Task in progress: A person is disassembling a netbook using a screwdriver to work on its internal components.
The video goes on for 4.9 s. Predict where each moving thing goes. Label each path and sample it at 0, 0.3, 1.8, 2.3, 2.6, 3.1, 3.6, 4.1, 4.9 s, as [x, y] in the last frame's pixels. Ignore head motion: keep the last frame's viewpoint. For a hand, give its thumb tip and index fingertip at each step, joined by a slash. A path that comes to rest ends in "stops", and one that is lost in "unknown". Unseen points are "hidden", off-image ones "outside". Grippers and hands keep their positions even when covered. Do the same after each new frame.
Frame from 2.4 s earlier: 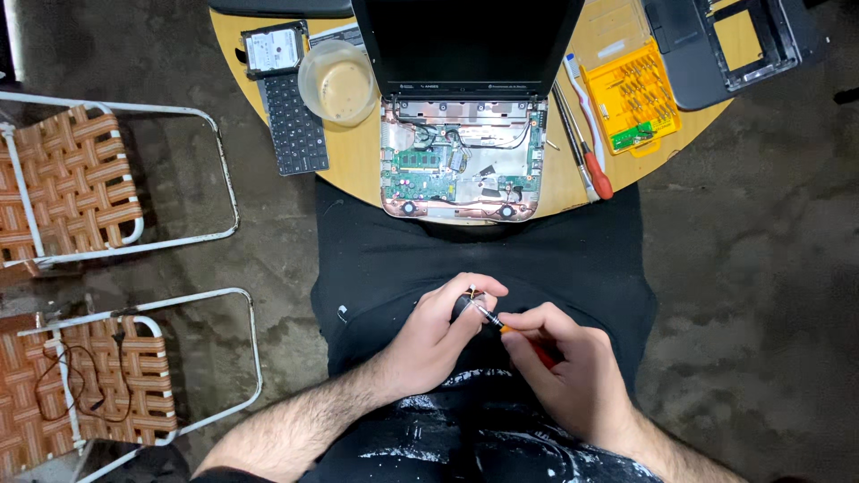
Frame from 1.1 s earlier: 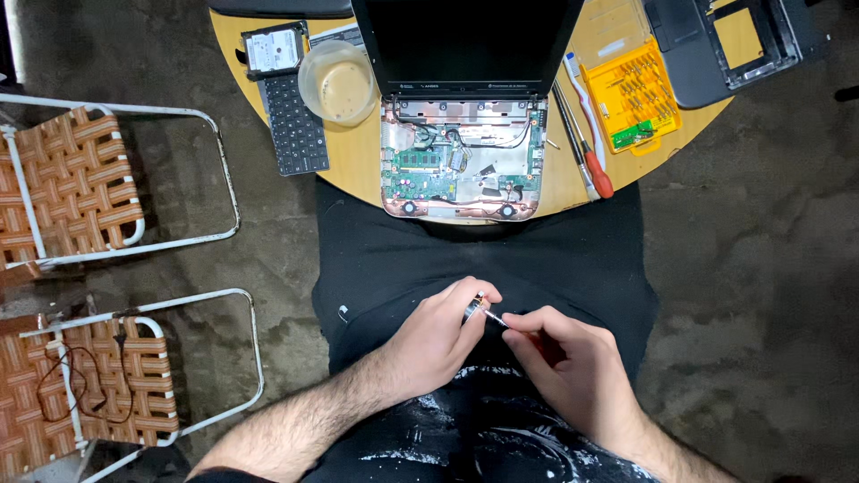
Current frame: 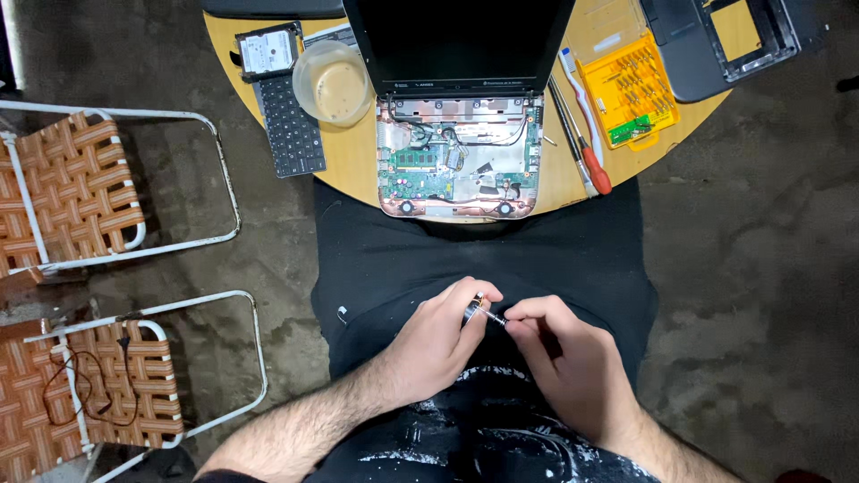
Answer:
orange and red precision screwdriver: [526, 333] [520, 334] [516, 338] [522, 351] [525, 358] [531, 372] [531, 333] [526, 345] [534, 348]
small grey and black cooling fan: [472, 310] [472, 310] [437, 329] [446, 364] [446, 371] [457, 291] [477, 298] [466, 314] [471, 315]
left hand: [483, 307]/[497, 302] [482, 307]/[495, 302] [487, 344]/[489, 325] [536, 386]/[521, 374] [537, 394]/[522, 383] [479, 280]/[505, 268] [491, 292]/[513, 269] [482, 310]/[500, 285] [480, 314]/[498, 284]
right hand: [516, 327]/[510, 322] [508, 336]/[500, 323] [505, 345]/[501, 337] [528, 364]/[515, 363] [526, 367]/[518, 368] [542, 359]/[508, 338] [518, 330]/[520, 317] [522, 349]/[518, 325] [514, 347]/[528, 348]

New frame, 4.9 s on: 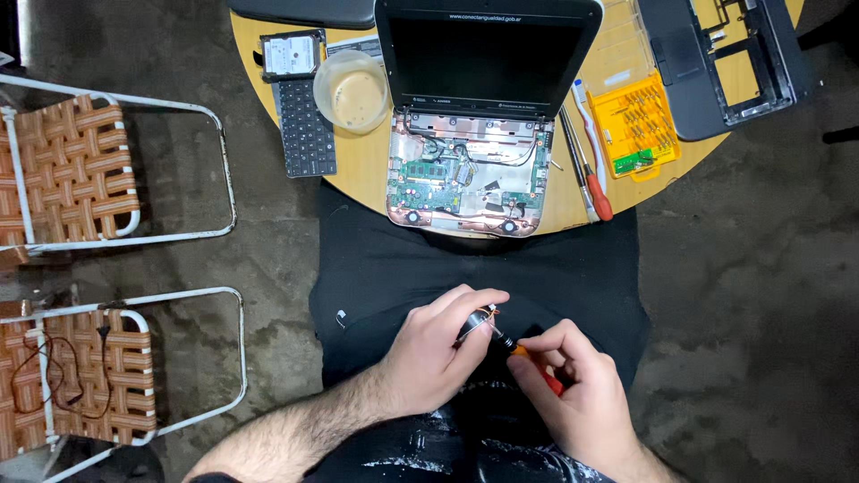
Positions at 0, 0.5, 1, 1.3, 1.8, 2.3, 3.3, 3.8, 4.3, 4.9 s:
left hand: [486, 324]/[505, 297] [491, 330]/[500, 294] [485, 338]/[495, 305] [487, 337]/[495, 311] [490, 338]/[494, 314] [486, 325]/[500, 305] [486, 335]/[489, 319] stops

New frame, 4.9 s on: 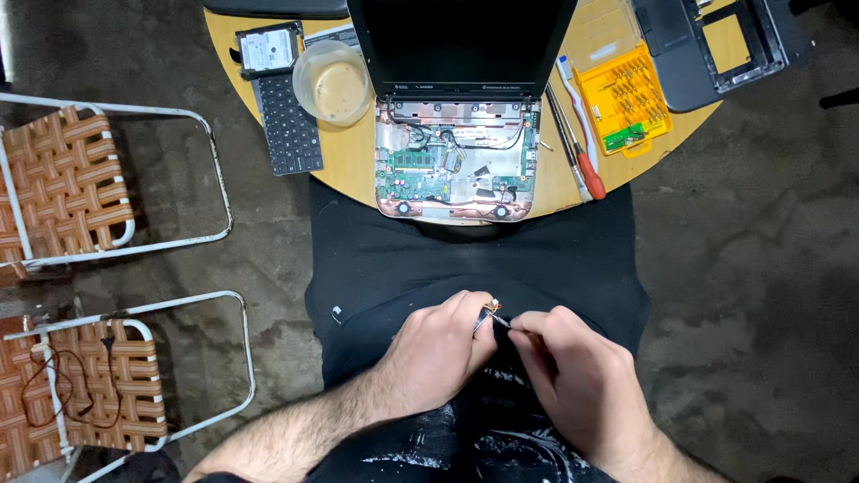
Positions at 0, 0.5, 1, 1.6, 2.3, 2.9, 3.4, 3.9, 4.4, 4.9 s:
left hand: [488, 325]/[488, 305] [489, 324]/[488, 310] [484, 322]/[485, 304] [490, 323]/[486, 313] [470, 307]/[498, 310] [474, 320]/[493, 303] [475, 318]/[492, 304] [475, 321]/[490, 303] stops
right hand: [521, 339]/[515, 336] [507, 340]/[523, 323] [515, 327]/[510, 332] [524, 328]/[523, 336] [508, 359]/[499, 327] [514, 348]/[515, 349] [517, 347]/[516, 351] [517, 349]/[519, 355] [518, 347]/[518, 357] [518, 348]/[521, 362]

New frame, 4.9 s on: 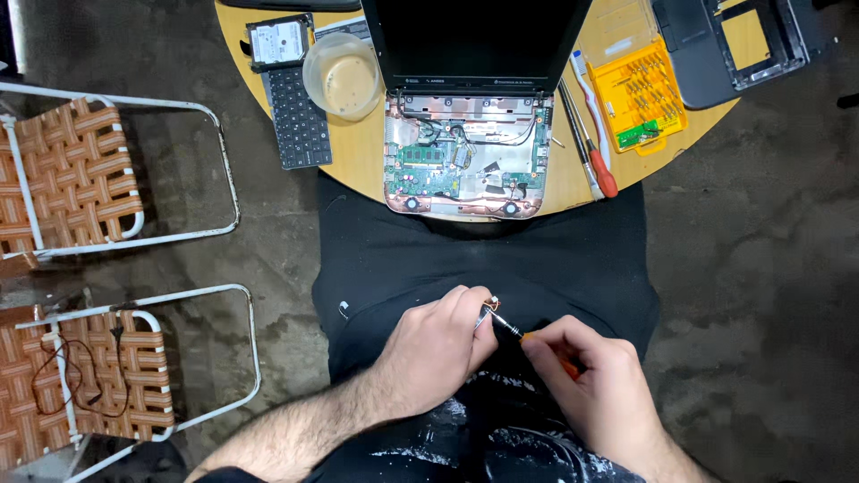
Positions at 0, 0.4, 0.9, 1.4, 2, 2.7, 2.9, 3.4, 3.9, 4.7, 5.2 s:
orange and red precision screwdriver: [541, 347] [538, 344] [539, 339] [542, 343] [543, 343] [521, 227] [529, 211] [523, 202] [521, 199] [524, 196] [554, 252]
small grey and black cooling fan: [483, 315] [481, 312] [485, 314] [485, 316] [486, 317] [475, 208] [476, 198] [480, 199] [476, 202] [484, 194] [485, 234]
left hand: [487, 322]/[486, 306] [482, 317]/[482, 307] [485, 320]/[487, 302] [488, 323]/[486, 309] [488, 325]/[486, 311] [480, 209]/[481, 189] [480, 203]/[483, 178] [478, 208]/[482, 179] [477, 211]/[480, 189] [485, 204]/[486, 175] [493, 230]/[498, 198]
right hand: [528, 345]/[530, 359] [523, 345]/[534, 352] [550, 332]/[539, 302] [521, 339]/[538, 329] [522, 340]/[531, 331] [501, 222]/[510, 208] [489, 202]/[486, 189] [485, 205]/[489, 198] [483, 196]/[485, 193] [489, 188]/[492, 191] [538, 249]/[514, 241]

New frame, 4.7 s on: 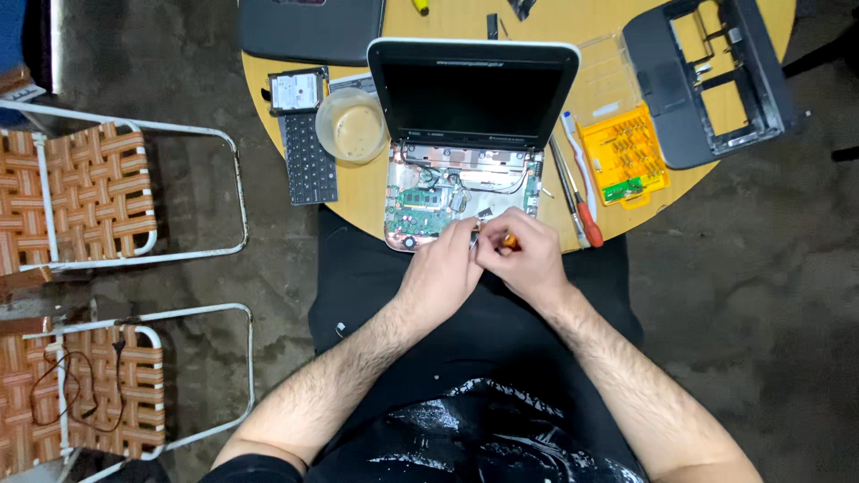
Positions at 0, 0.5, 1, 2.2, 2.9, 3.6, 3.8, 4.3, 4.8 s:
orange and red precision screwdriver: [510, 243] [533, 299] [521, 259] [507, 250] [500, 236] [504, 240] stops
small grey and black cooling fan: [474, 239] [468, 280] [469, 225] [462, 217] [473, 221] [481, 226] stops
left hand: [474, 248]/[477, 221] [475, 278]/[482, 247] [477, 218]/[480, 194] [471, 213]/[487, 196] [470, 216]/[474, 207] [477, 225]/[477, 217] stops
right hand: [479, 234]/[481, 237] [518, 296]/[496, 286] [520, 264]/[500, 246] [495, 248]/[501, 249] [485, 234]/[485, 224] [497, 228]/[493, 236] [494, 243]/[496, 233] [491, 242]/[494, 226] [485, 240]/[492, 226]

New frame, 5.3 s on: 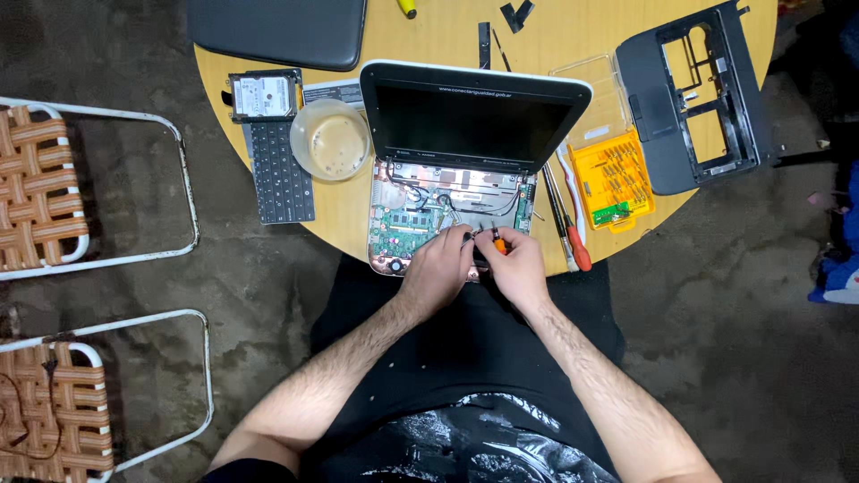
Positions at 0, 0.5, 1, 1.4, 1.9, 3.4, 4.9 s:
orange and red precision screwdriver: [501, 246] [500, 242] [519, 241] [513, 237] [515, 260] [529, 277] [524, 281]
small grey and black cooling fan: [471, 243] [473, 244] [453, 240] [446, 240] [474, 247] [480, 263] [474, 263]
left hand: [473, 244]/[471, 230] [468, 247]/[473, 229] [460, 240]/[468, 232] [453, 237]/[464, 232] [475, 236]/[487, 213] [483, 285]/[476, 237] [465, 262]/[473, 240]
right hand: [480, 238]/[479, 240] [480, 237]/[475, 241] [502, 239]/[504, 231] [497, 237]/[500, 229] [484, 259]/[492, 240] [490, 282]/[495, 251] [494, 279]/[494, 258]

